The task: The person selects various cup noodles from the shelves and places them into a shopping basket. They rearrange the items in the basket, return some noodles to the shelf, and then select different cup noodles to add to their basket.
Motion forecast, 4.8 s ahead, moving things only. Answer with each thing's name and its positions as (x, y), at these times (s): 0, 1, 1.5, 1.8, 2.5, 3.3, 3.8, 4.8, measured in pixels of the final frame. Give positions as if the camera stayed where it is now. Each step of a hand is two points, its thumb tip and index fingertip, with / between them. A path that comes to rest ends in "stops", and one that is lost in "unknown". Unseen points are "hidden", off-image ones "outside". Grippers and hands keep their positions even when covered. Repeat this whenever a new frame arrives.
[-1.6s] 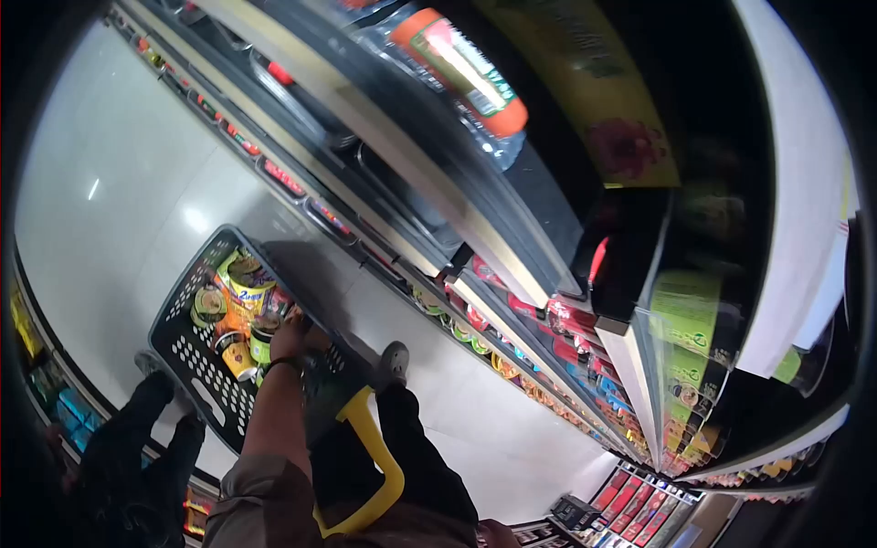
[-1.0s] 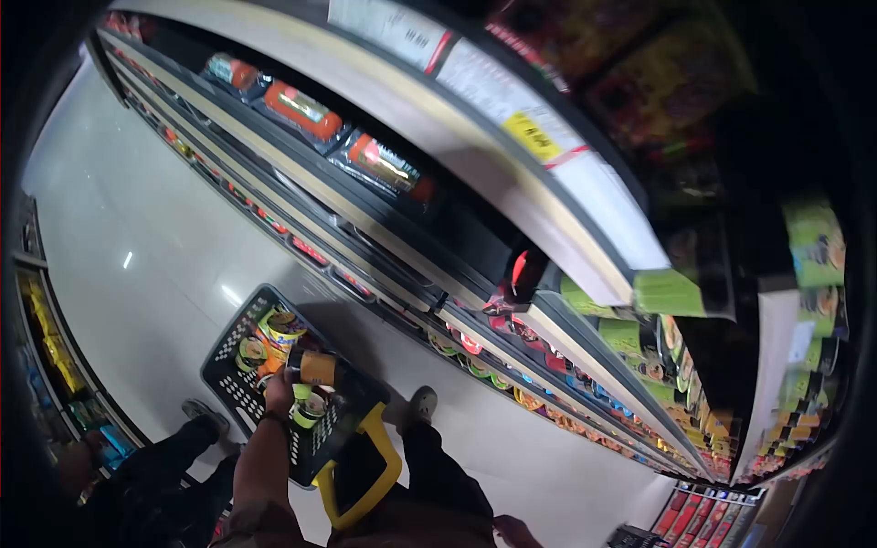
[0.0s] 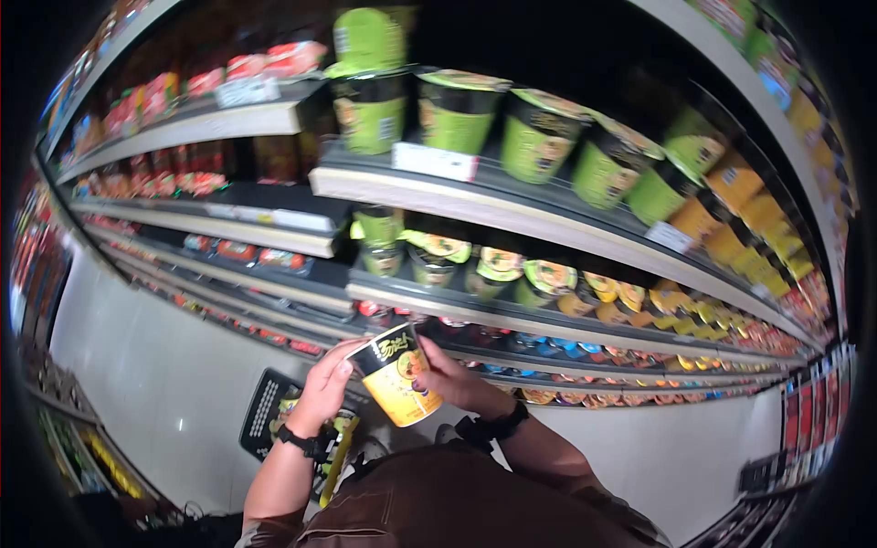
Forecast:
yellow noodle cup with black rim: (396, 375) (633, 331) (649, 301) (649, 295) (643, 289) stops
left hand: (351, 363)/(366, 347) (351, 426)/(353, 428) (365, 431)/(365, 436) stops
right hand: (412, 378)/(406, 337) (634, 330)/(652, 320) (659, 295)/(665, 289) (661, 289)/(662, 280) (643, 282)/(658, 275) (636, 296)/(664, 284) (634, 300)/(668, 285) (631, 304)/(663, 289)

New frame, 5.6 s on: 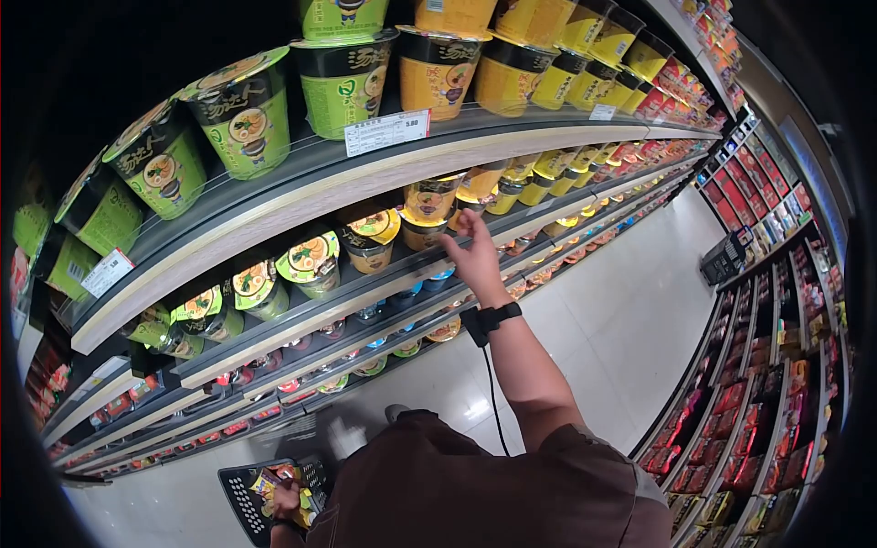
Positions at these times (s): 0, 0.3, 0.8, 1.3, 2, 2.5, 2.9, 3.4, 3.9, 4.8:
left hand: (293, 483)/(302, 484) (294, 481)/(302, 484) (294, 479)/(301, 482) (295, 482)/(302, 484) (282, 473)/(281, 470) (230, 397)/(235, 394) (273, 396)/(279, 395) (293, 396)/(299, 398) (299, 401)/(305, 402) (309, 406)/(315, 409)
right hand: (444, 237)/(466, 211) (424, 237)/(452, 219) (417, 241)/(451, 216) (416, 241)/(450, 219) (412, 273)/(420, 248) (362, 292)/(365, 266) (481, 231)/(507, 213) (462, 218)/(497, 196) (462, 217)/(496, 194) (474, 213)/(497, 197)

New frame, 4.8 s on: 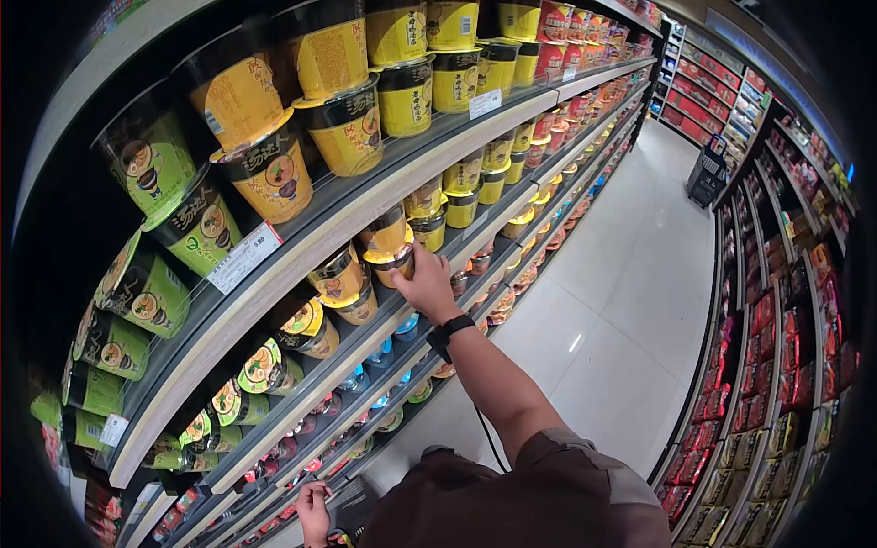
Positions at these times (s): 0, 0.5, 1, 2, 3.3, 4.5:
left hand: (316, 486)/(323, 487) (317, 488)/(325, 489) (315, 489)/(321, 486) (229, 428)/(209, 407) outside outside
right hand: (395, 269)/(414, 241) (412, 276)/(419, 263) (324, 352)/(330, 333) (266, 401)/(245, 362) (291, 477)/(290, 458) (442, 535)/(453, 530)

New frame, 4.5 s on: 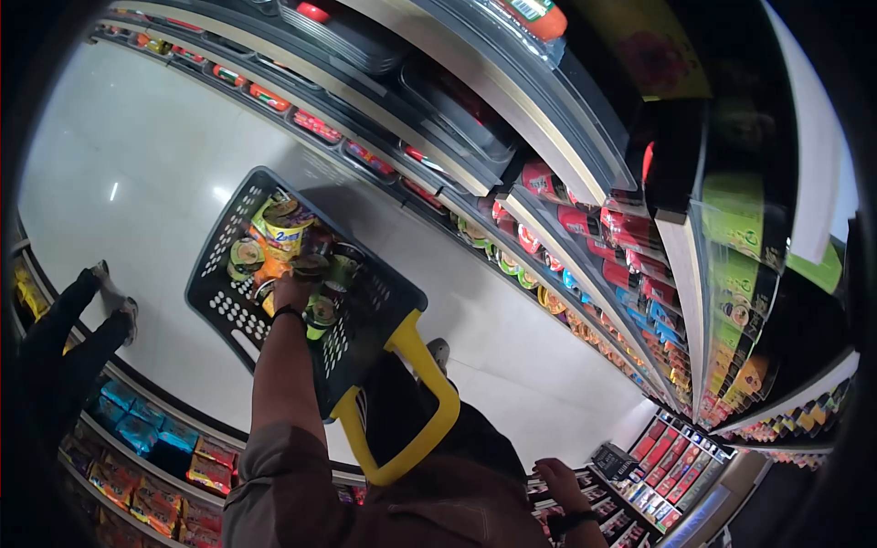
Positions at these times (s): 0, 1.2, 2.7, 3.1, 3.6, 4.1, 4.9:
green noodle cup with black rim: (321, 312) (340, 295) (627, 465) (764, 434) (798, 376) (799, 317) (794, 299)
left hand: (312, 286)/(288, 274) (337, 292)/(327, 274) (619, 457)/(627, 419) (564, 411)/(561, 380) (441, 434)/(427, 406) stops
right hand: (540, 467)/(537, 466) (526, 471)/(522, 471) (606, 487)/(661, 433) (744, 450)/(762, 402) (796, 379)/(786, 355) (799, 329)/(780, 303) (779, 367)/(792, 346)

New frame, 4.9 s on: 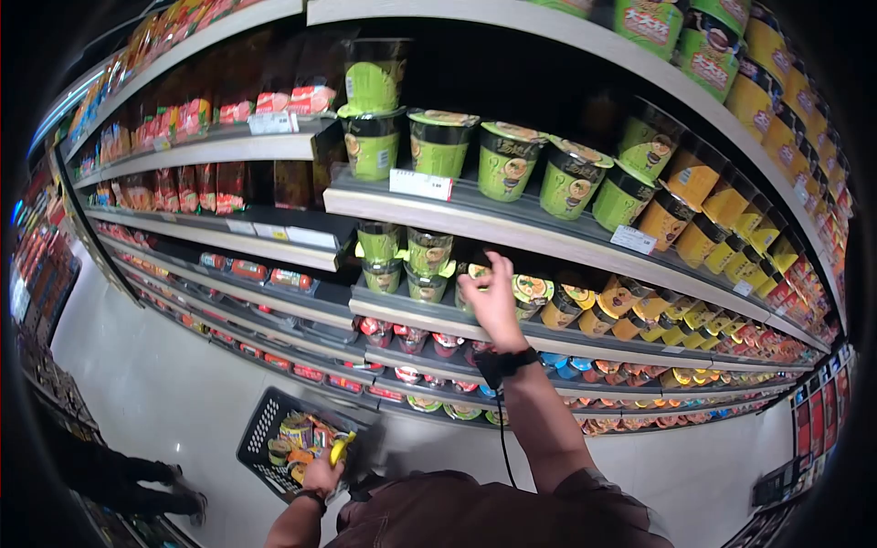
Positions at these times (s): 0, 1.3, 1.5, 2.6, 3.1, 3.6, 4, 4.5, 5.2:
green noodle cup with black rim: (258, 420) (258, 420) (258, 420) (265, 420) (262, 428) (246, 416) (220, 417) (301, 409) (520, 294)
black shopping basket with yellow handle: (296, 444) (255, 414) (255, 414) (271, 412) (272, 411) (258, 401) (254, 403) (258, 405) (279, 432)
left hand: (341, 463)/(331, 452) (262, 453)/(266, 457) (251, 450)/(253, 455) (273, 439)/(265, 423) (270, 437)/(275, 431) (260, 430)/(256, 409) (228, 438)/(215, 410) (304, 437)/(290, 387) (315, 458)/(309, 433)
right hand: (464, 277)/(486, 253) (269, 443)/(280, 446) (280, 450)/(292, 456) (298, 462)/(300, 460) (296, 458)/(298, 457) (291, 454)/(298, 455) (284, 449)/(293, 454) (312, 440)/(324, 391) (510, 299)/(532, 294)

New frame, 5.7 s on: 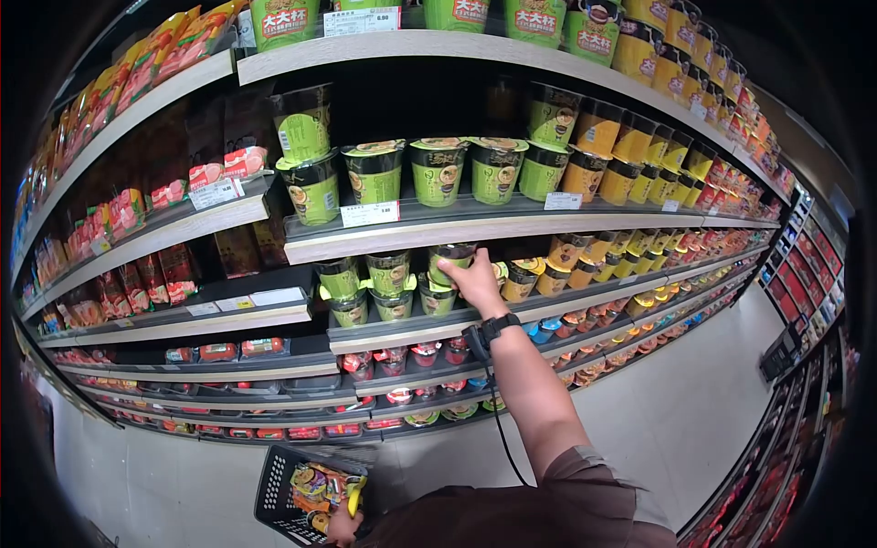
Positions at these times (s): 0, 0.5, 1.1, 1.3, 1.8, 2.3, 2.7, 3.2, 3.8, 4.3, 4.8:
green noodle cup with black rim: (349, 520) (349, 520) (349, 520) (349, 520) (349, 520) (349, 520) (349, 520) (349, 520) (350, 517) (349, 518) (306, 513)
left hand: (360, 514)/(347, 500) (360, 514)/(350, 503) (360, 512)/(349, 503) (360, 512)/(350, 503) (360, 511)/(348, 499) (307, 522)/(308, 533) (312, 528)/(316, 536) (339, 522)/(333, 516) (350, 531)/(341, 515) (350, 525)/(337, 509) (307, 523)/(287, 501)
right hand: (441, 261)/(462, 257) (430, 265)/(445, 271) (430, 268)/(456, 265) (431, 272)/(456, 262) (456, 311)/(456, 302) (354, 476)/(366, 474) (324, 508)/(336, 505) (331, 500)/(334, 500) (337, 505)/(338, 505) (338, 505)/(338, 505) (324, 500)/(334, 501)

